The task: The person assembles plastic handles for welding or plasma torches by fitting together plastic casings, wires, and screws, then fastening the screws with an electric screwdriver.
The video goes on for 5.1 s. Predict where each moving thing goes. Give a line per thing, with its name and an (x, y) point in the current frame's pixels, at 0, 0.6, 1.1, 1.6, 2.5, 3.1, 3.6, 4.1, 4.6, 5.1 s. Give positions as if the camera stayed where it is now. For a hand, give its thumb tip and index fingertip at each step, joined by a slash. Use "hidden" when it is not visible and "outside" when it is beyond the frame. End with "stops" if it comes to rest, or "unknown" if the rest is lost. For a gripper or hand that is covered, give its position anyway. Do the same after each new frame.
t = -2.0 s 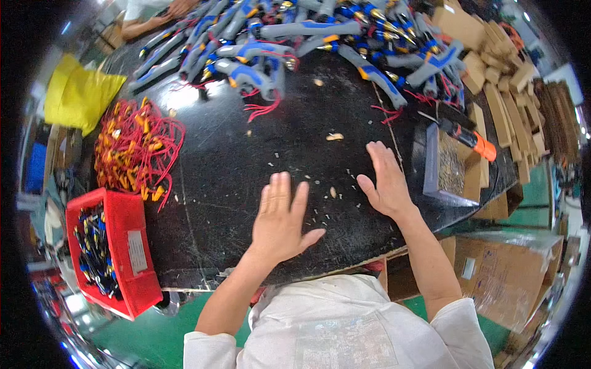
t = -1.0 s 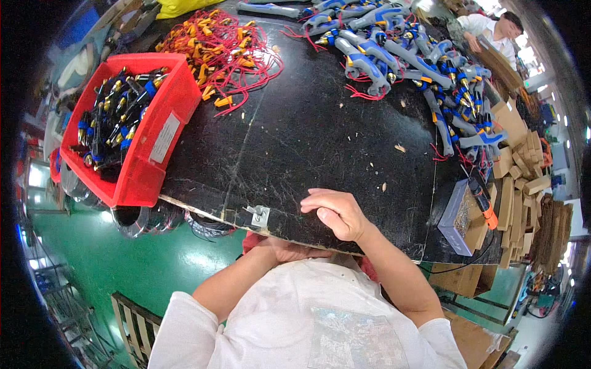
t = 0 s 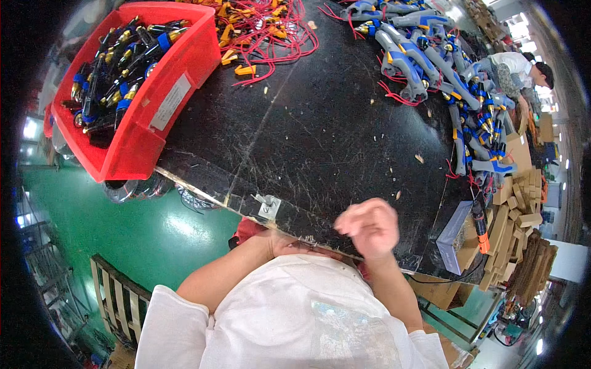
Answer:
grey and blue torch handle: (400, 65) (400, 65) (400, 65) (400, 65) (400, 65) (400, 65) (400, 65) (400, 65) (407, 67) (400, 85)
left hand: (313, 213)/(334, 229) (294, 230)/(309, 231) (287, 215)/(292, 220) (290, 209)/(301, 212) (272, 212)/(281, 209) (253, 215)/(260, 222) (343, 181)/(349, 200) (462, 239)/(454, 240) (396, 56)/(413, 55) (377, 69)/(394, 67)
right hand: (379, 210)/(353, 213) (299, 234)/(282, 237) (445, 162)/(440, 153) (348, 158)/(341, 156) (307, 222)/(296, 220) (428, 168)/(427, 169) (353, 223)/(354, 219) (400, 246)/(405, 243) (396, 252)/(401, 250) (437, 218)/(442, 216)

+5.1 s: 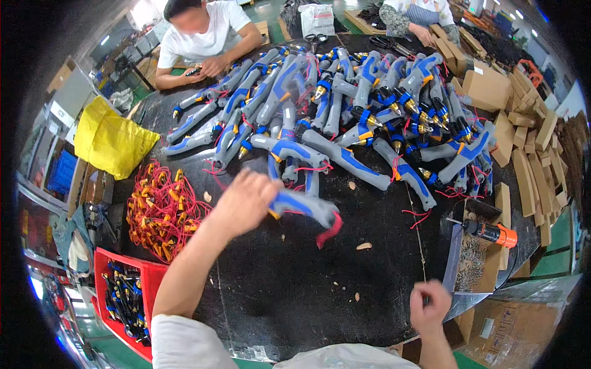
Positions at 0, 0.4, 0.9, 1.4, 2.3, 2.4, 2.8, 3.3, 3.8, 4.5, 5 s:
grey and blue torch handle: (294, 204) (347, 309) (353, 338) stops
grey and blue torch handle: (287, 149) (286, 152) (332, 260) (347, 312) (350, 318) stops
grey and blue torch handle: (344, 159) (344, 159) (344, 159) (344, 159) (335, 298) (333, 298) (333, 295) (333, 295) (333, 295) (334, 271) (331, 269)
grey and blue torch handle: (403, 171) (403, 171) (403, 171) (403, 171) (403, 171) (403, 171) (402, 185) (338, 258) (332, 272) (318, 264) (326, 275)
orange and black electric screwdriver: (489, 232) (489, 232) (489, 232) (489, 232) (489, 232) (489, 232) (489, 232) (489, 232) (489, 232) (511, 271) (467, 239)
left hand: (268, 206)/(279, 191) (341, 317)/(348, 291) (278, 302)/(260, 281) (328, 339)/(322, 308) (308, 302)/(305, 290) (310, 300)/(308, 290) (299, 299)/(298, 281) (299, 300)/(274, 263) (290, 288)/(291, 271) (293, 281)/(297, 263) (354, 279)/(357, 256)
right hand: (413, 290)/(415, 288) (308, 169)/(310, 157) (372, 266)/(360, 249) (369, 258)/(369, 235) (355, 277)/(359, 266) (386, 214)/(392, 204) (409, 203)/(413, 187) (360, 262)/(341, 249) (463, 254)/(465, 245) (533, 273)/(534, 238) (488, 245)/(499, 199)

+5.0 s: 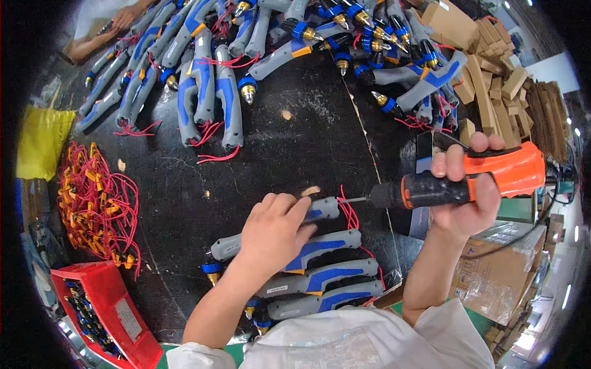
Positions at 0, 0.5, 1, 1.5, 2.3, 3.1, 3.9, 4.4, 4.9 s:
grey and blue torch handle: (272, 231) (275, 223) (266, 228) (269, 229) (270, 230) (267, 232) (261, 235) (243, 237) (242, 238)
orange and black electric screwdriver: (462, 182) (440, 169) (391, 134) (403, 168) (445, 240) (390, 282) (413, 240) (334, 212) (212, 245)
left hand: (308, 232)/(307, 202) (312, 230)/(313, 205) (314, 231)/(314, 207) (317, 230)/(315, 206) (313, 228)/(313, 204) (316, 227)/(314, 204) (308, 230)/(304, 202) (256, 253)/(251, 229) (258, 252)/(255, 229)
right hand: (491, 193)/(501, 135) (437, 175)/(449, 121) (333, 160)/(345, 120) (350, 204)/(367, 145) (445, 265)/(482, 197) (340, 266)/(371, 224) (375, 240)/(418, 188) (340, 220)/(369, 123) (224, 272)/(213, 221)

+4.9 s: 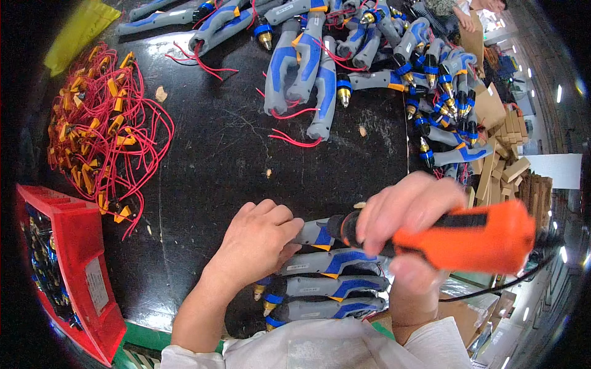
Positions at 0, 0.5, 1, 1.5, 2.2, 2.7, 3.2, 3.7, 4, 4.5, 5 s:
orange and black electric screwdriver: (437, 236) (428, 254) (444, 253) (417, 285) (386, 308) (396, 313) (386, 293) (370, 236) (381, 218) (374, 227) (366, 272)
left hand: (291, 249)/(299, 226) (292, 249)/(298, 228) (292, 249)/(298, 229) (293, 246)/(298, 225) (297, 244)/(298, 227) (294, 243)/(299, 222) (260, 255)/(256, 224) (265, 254)/(262, 227) (265, 256)/(262, 228) (266, 248)/(264, 226) (268, 248)/(263, 229)
right hand: (397, 264)/(413, 217) (363, 275)/(396, 232) (406, 282)/(445, 224) (399, 307)/(441, 255) (359, 319)/(408, 275) (370, 316)/(421, 270) (384, 323)/(457, 237) (354, 250)/(391, 146) (331, 245)/(374, 155) (256, 254)/(292, 195) (275, 283)/(326, 220)

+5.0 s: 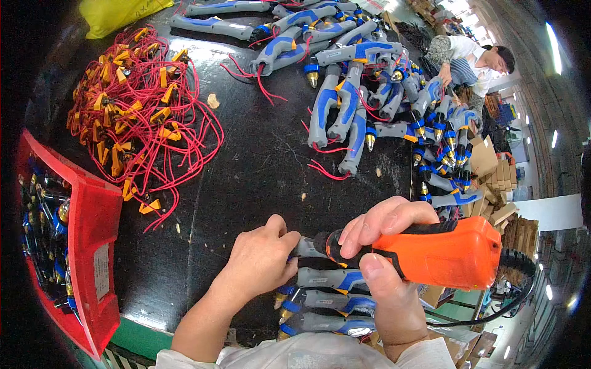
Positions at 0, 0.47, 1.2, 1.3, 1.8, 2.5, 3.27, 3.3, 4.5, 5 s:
orange and black electric screwdriver: (417, 251) (415, 284) (380, 291) (374, 324) (384, 307) (376, 310) (413, 292) (414, 287) (394, 287) (367, 313)
left hand: (293, 260)/(291, 243) (290, 260)/(293, 234) (287, 263)/(294, 235) (288, 262)/(296, 235) stops
right hand: (356, 264)/(390, 223) (400, 310)/(438, 259) (342, 302)/(389, 254) (326, 335)/(369, 302) (343, 322)/(395, 285) (357, 331)/(390, 294) (412, 319)/(455, 270) (411, 313)/(453, 265) (393, 312)/(437, 256) (337, 331)/(391, 276)

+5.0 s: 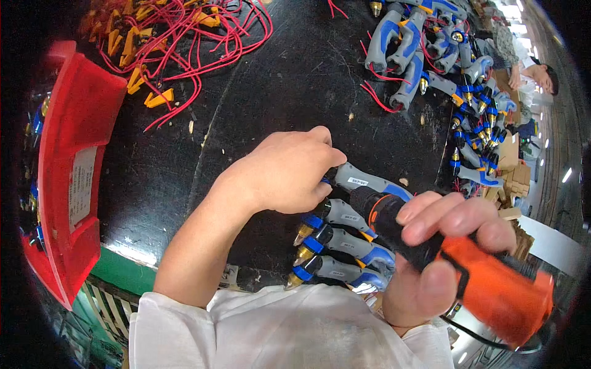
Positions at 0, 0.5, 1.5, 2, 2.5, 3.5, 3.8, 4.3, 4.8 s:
orange and black electric screwdriver: (456, 263) (458, 258) (466, 287) (460, 299) (454, 302) (453, 320) (468, 291) (468, 244) (458, 255)
left hand: (318, 190)/(335, 162) (318, 190)/(335, 163) (243, 293)/(246, 275) (248, 284)/(256, 275) (253, 265)/(250, 263) (448, 240)/(446, 234) (325, 166)/(330, 147) (308, 191)/(332, 156) (310, 193)/(333, 156)
right hand: (423, 285)/(493, 215) (436, 284)/(497, 223) (477, 309)/(515, 265) (464, 320)/(500, 284) (453, 315)/(482, 288) (463, 330)/(474, 321) (487, 306)/(500, 282) (483, 268)/(521, 225) (447, 278)/(507, 236)

